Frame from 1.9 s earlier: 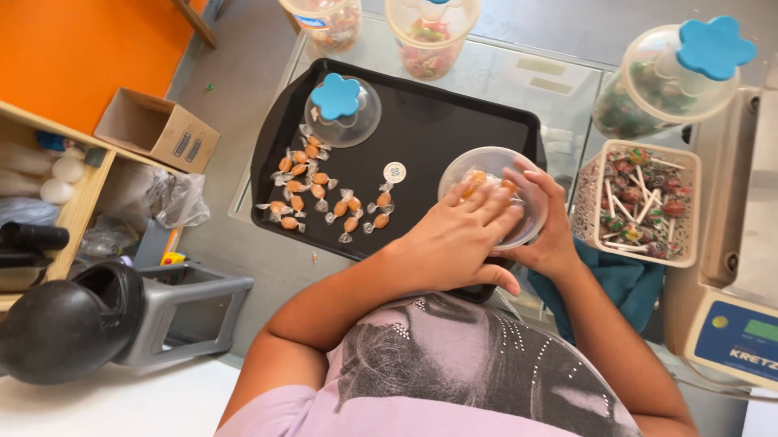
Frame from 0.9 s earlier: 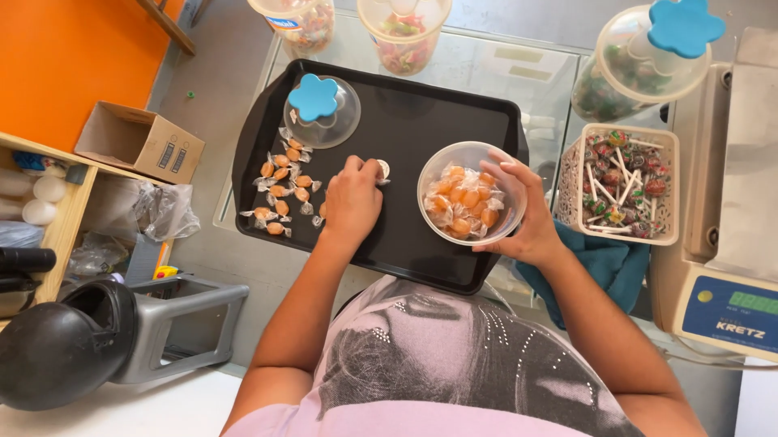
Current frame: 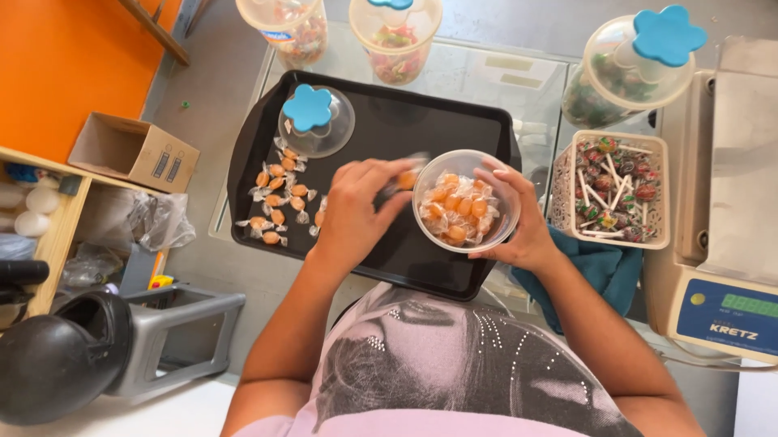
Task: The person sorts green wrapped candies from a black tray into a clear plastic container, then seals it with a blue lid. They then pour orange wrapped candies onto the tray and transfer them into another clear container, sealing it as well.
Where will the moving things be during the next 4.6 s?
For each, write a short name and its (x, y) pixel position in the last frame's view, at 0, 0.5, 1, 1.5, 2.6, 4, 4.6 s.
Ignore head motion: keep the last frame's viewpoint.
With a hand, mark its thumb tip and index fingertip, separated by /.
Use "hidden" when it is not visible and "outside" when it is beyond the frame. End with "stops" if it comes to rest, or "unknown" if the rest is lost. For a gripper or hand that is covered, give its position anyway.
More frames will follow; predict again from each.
left hand: (412, 194)/(413, 168) (343, 238)/(342, 230) (328, 207)/(319, 195) (377, 185)/(381, 150) (359, 209)/(319, 166) (424, 222)/(416, 155) (416, 155)/(410, 149)

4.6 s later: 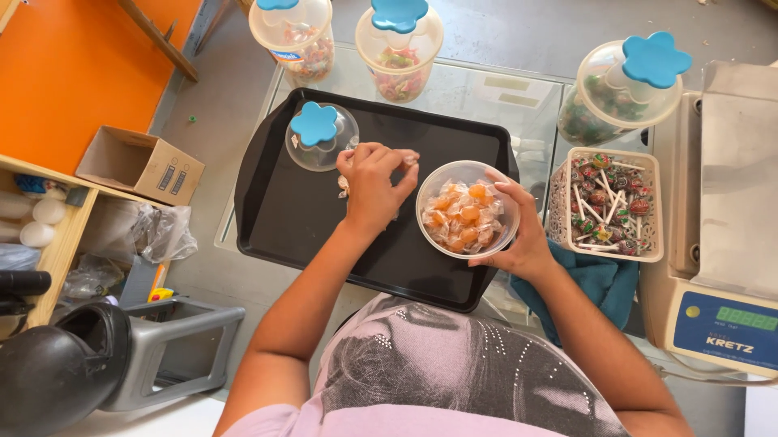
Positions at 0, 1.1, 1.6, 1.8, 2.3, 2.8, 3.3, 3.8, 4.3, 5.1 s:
left hand: (418, 169)/(412, 164) (380, 218)/(374, 208) (404, 190)/(409, 174) (369, 231)/(363, 220) (371, 191)/(371, 177) (399, 200)/(416, 169) (381, 183)/(389, 172) (390, 159)/(405, 140) (436, 196)/(438, 192) (359, 200)/(363, 178)

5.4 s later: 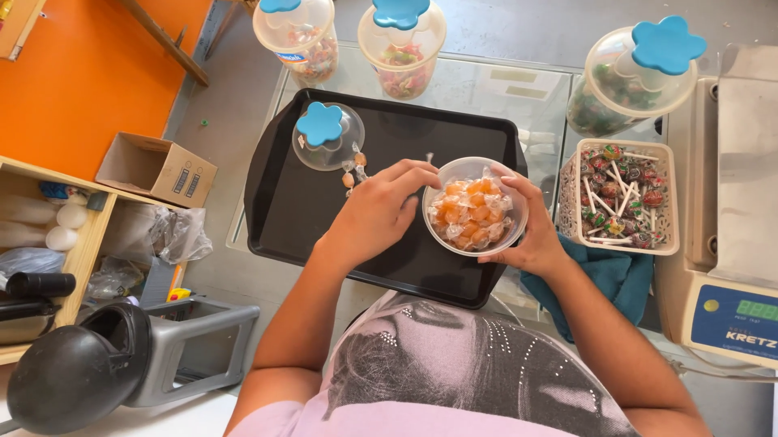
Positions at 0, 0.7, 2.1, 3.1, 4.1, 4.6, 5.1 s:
left hand: (410, 200)/(438, 187) (399, 189)/(406, 179) (484, 233)/(477, 212) (367, 167)/(358, 157) (380, 194)/(377, 181) (353, 196)/(344, 184) (345, 214)/(339, 197)

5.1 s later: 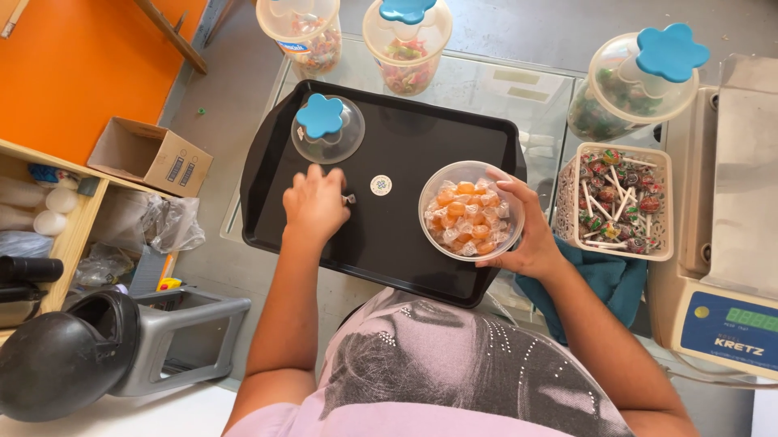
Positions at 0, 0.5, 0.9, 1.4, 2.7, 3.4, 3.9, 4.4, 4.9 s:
clear lid with blue flower knob: (326, 126) (326, 126) (327, 122) (425, 157) (537, 268) (277, 192) (303, 257) (391, 299) (431, 302)
teal cloth: (598, 286) (598, 286) (598, 286) (623, 284) (673, 281) (411, 218) (311, 253) (462, 344) (387, 358)
left hand: (342, 209)/(337, 191) (408, 191)/(430, 155) (356, 140)/(326, 94) (397, 115)/(435, 122) (483, 221)/(525, 223) (268, 242)/(298, 231) (241, 282)/(287, 275) (353, 326)/(397, 262) (385, 298)/(484, 234)
right hand: (469, 268)/(496, 184) (466, 269)/(498, 179) (548, 304)/(563, 270) (599, 296)/(598, 288) (626, 265)/(710, 232) (404, 251)/(432, 215) (344, 297)/(361, 237) (510, 343)/(475, 253) (394, 323)/(410, 275)

